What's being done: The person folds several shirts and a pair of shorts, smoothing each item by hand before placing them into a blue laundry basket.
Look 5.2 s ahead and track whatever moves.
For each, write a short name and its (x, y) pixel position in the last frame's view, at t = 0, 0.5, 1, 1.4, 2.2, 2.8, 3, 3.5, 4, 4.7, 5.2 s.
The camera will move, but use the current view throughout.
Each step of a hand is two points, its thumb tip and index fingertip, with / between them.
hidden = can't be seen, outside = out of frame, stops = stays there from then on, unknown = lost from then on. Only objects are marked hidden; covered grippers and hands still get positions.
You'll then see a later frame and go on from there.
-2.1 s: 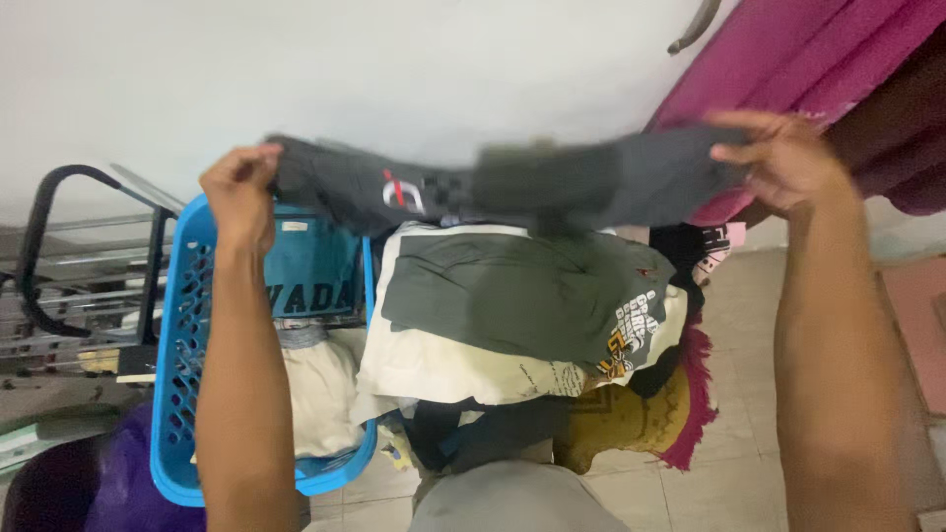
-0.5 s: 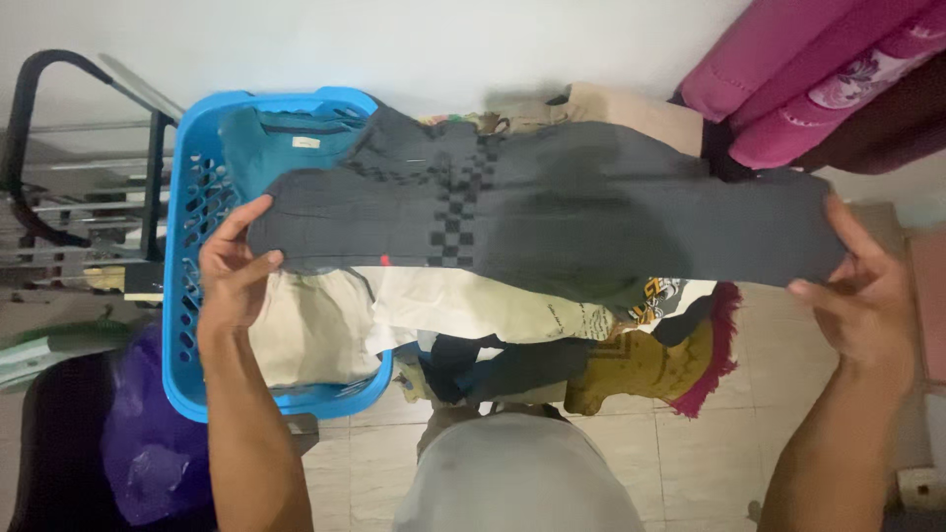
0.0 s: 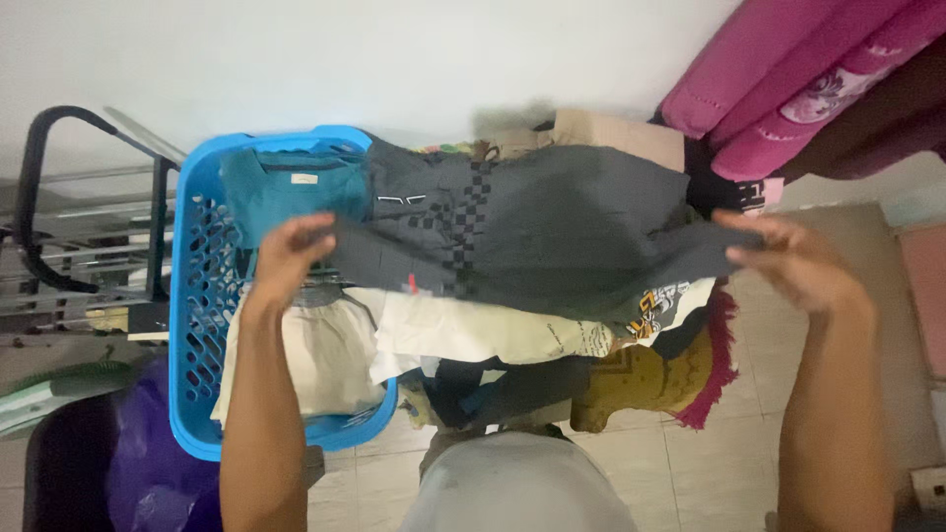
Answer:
dark gray Fendi T-shirt: (529, 229) (512, 177) (524, 230) (522, 237) (512, 241) (537, 249) (522, 245) (526, 243) (497, 230) (486, 236) (499, 238)
left hand: (330, 245)/(331, 218) (300, 183)/(291, 146) (340, 274)/(324, 231) (330, 288)/(317, 237) (288, 279)/(290, 234) (343, 298)/(342, 265) (357, 309)/(354, 278) (367, 302)/(346, 284) (457, 337)/(445, 285) (321, 274)/(357, 260) (370, 309)/(364, 262)
right hand: (729, 254)/(720, 217) (779, 241)/(802, 171) (734, 303)/(730, 242) (738, 324)/(745, 255) (760, 285)/(766, 253) (735, 325)/(746, 286) (700, 320)/(706, 280) (698, 277)/(716, 252) (409, 225)/(430, 185) (403, 288)/(381, 279) (432, 294)/(418, 290)

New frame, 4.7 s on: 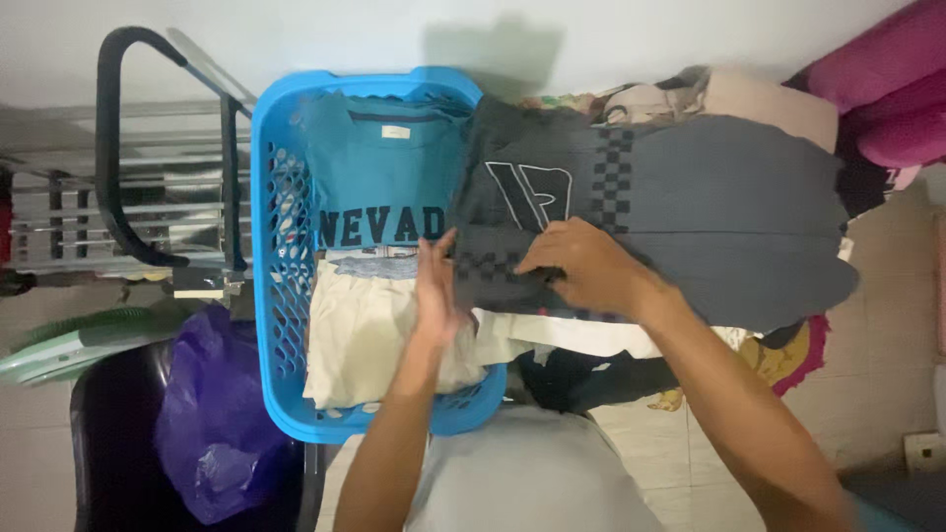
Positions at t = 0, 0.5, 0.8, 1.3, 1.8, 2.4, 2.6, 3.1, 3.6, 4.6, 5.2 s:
dark gray Fendi T-shirt: (650, 219) (657, 221) (689, 217) (688, 227) (682, 235) (740, 245) (734, 254) (690, 252) (662, 264) (637, 245) (648, 247)
left hand: (432, 244)/(461, 227) (480, 284)/(475, 232) (490, 245)/(481, 212) (665, 155)/(697, 105) (647, 138)/(610, 126) (568, 180)/(583, 144) (540, 222)/(556, 199) (503, 284)/(516, 254) (452, 284)/(456, 258) (449, 229)/(447, 217) (468, 244)/(457, 206)
right hand: (552, 274)/(529, 263) (581, 281)/(569, 276) (644, 269)/(635, 254) (814, 154)/(823, 110) (815, 172)/(806, 148) (942, 191)/(931, 156) (932, 229)/(925, 193) (900, 262)/(888, 232) (816, 262)/(825, 230) (532, 275)/(516, 260) (543, 310)/(523, 293)

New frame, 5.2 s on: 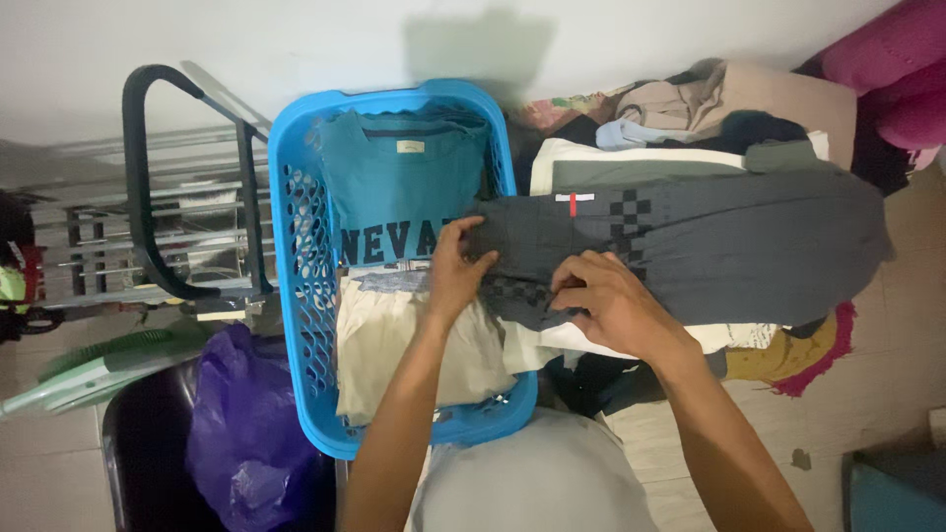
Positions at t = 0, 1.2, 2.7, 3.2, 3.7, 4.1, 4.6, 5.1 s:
dark gray Fendi T-shirt: (680, 251) (685, 253) (756, 258) (766, 257) (785, 270) (752, 266) (767, 255) (759, 239)
left hand: (491, 254)/(479, 217) (505, 268)/(492, 210) (883, 284)/(900, 232) (878, 276)/(894, 238) (898, 281)/(892, 227) (762, 269)/(728, 213) (933, 289)/outside outside
right hand: (576, 320)/(555, 304) (570, 254)/(573, 208) (896, 245)/(862, 240) (882, 248)/(881, 232) (936, 237)/outside (818, 331)/(851, 292) (729, 326)/(744, 288) (830, 262)/(833, 237)

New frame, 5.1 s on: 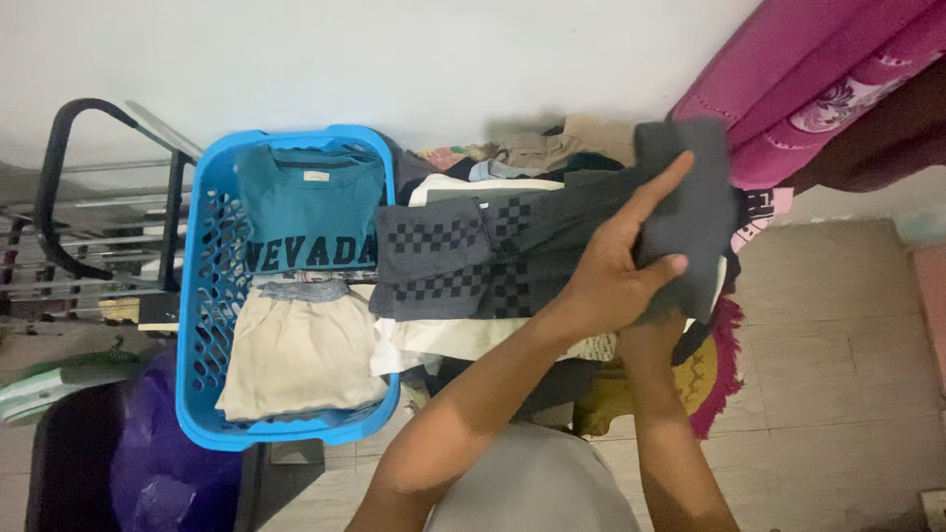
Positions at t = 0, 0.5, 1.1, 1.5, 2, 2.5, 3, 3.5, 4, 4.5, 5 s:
dark gray Fendi T-shirt: (554, 244) (534, 241) (553, 249) (544, 248) (550, 250) (562, 246) (558, 248) (540, 239) (462, 242) (440, 252) (456, 258)
left hand: (679, 263)/(681, 163) (544, 263)/(530, 179) (555, 275)/(539, 196) (550, 270)/(533, 190) (594, 260)/(576, 208) (580, 246)/(559, 198) (559, 247)/(560, 195) (523, 235)/(520, 194) (387, 234)/(374, 195) (423, 288)/(402, 233) (429, 292)/(398, 232)
right hand: (648, 271)/(659, 251) (607, 286)/(612, 252) (609, 292)/(616, 261) (606, 298)/(616, 260) (619, 300)/(622, 261) (642, 292)/(639, 255) (640, 302)/(636, 270) (575, 302)/(601, 239) (409, 322)/(412, 296) (425, 271)/(426, 237) (466, 235)/(498, 187)

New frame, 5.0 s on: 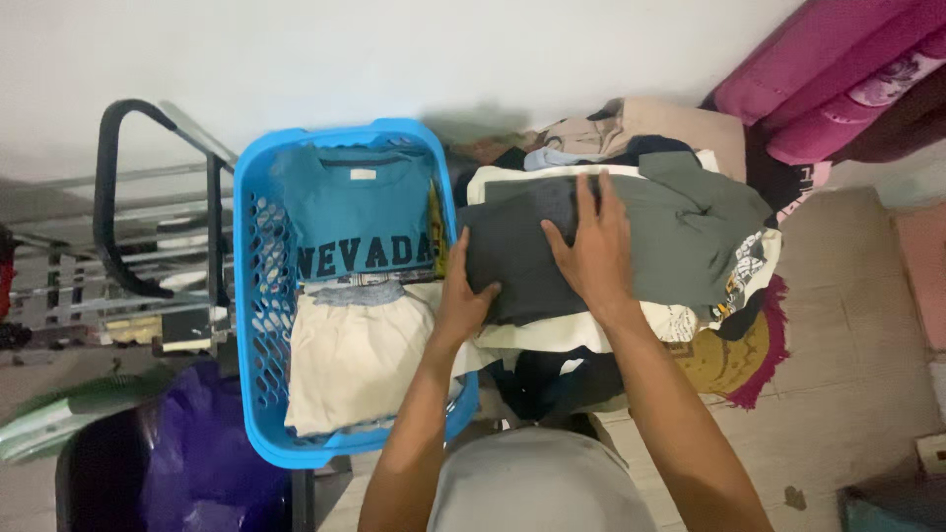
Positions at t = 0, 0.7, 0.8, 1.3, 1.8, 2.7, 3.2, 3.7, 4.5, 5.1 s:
dark gray Fendi T-shirt: (532, 251) (516, 256) (468, 267) (362, 406) (347, 360) (352, 198) (344, 199) (348, 200) (392, 196) (392, 196)
left hand: (499, 286)/(467, 225) (510, 288)/(478, 254) (492, 305)/(460, 273) (358, 380)/(367, 333) (298, 367)/(309, 337) (332, 204)/(300, 176) (362, 221)/(350, 180) (361, 231)/(349, 188) (374, 355)/(349, 307) (723, 461)/(732, 410)
right hand: (546, 228)/(582, 178) (523, 237)/(538, 192) (485, 289)/(475, 256) (408, 462)/(415, 417) (384, 321)/(402, 314) (386, 173)/(411, 166) (332, 207)/(345, 170) (335, 211)/(346, 176) (381, 351)/(387, 311) (802, 486)/(781, 415)

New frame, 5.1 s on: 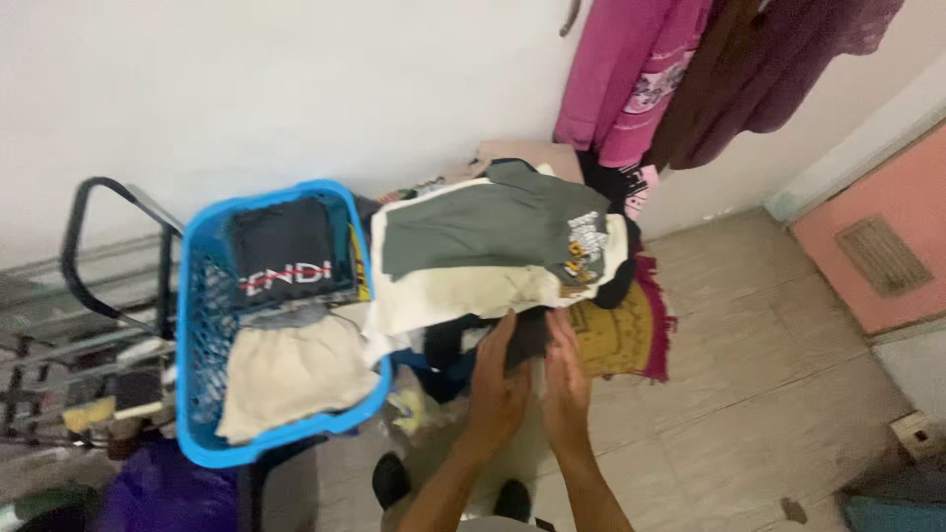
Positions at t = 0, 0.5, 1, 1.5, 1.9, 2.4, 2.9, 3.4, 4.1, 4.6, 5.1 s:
olive green printed T-shirt: (495, 229) (495, 229) (495, 229) (477, 219) (541, 258) (538, 357) (422, 424) outside outside outside (434, 496)
left hand: (523, 364)/(505, 316) (586, 351)/(585, 296) (510, 229)/(498, 203) (517, 276)/(521, 282) (519, 244)/(548, 247) (505, 364)/(521, 342) outside outside outside outside (296, 529)/(287, 502)
right hand: (555, 351)/(549, 316) (625, 331)/(619, 316) (519, 223)/(527, 189) (530, 175)/(534, 162) (685, 267)/(695, 260) (604, 296)/(577, 295) (443, 416)/(421, 421) outside/(379, 528) outside outside (511, 483)/(516, 429)

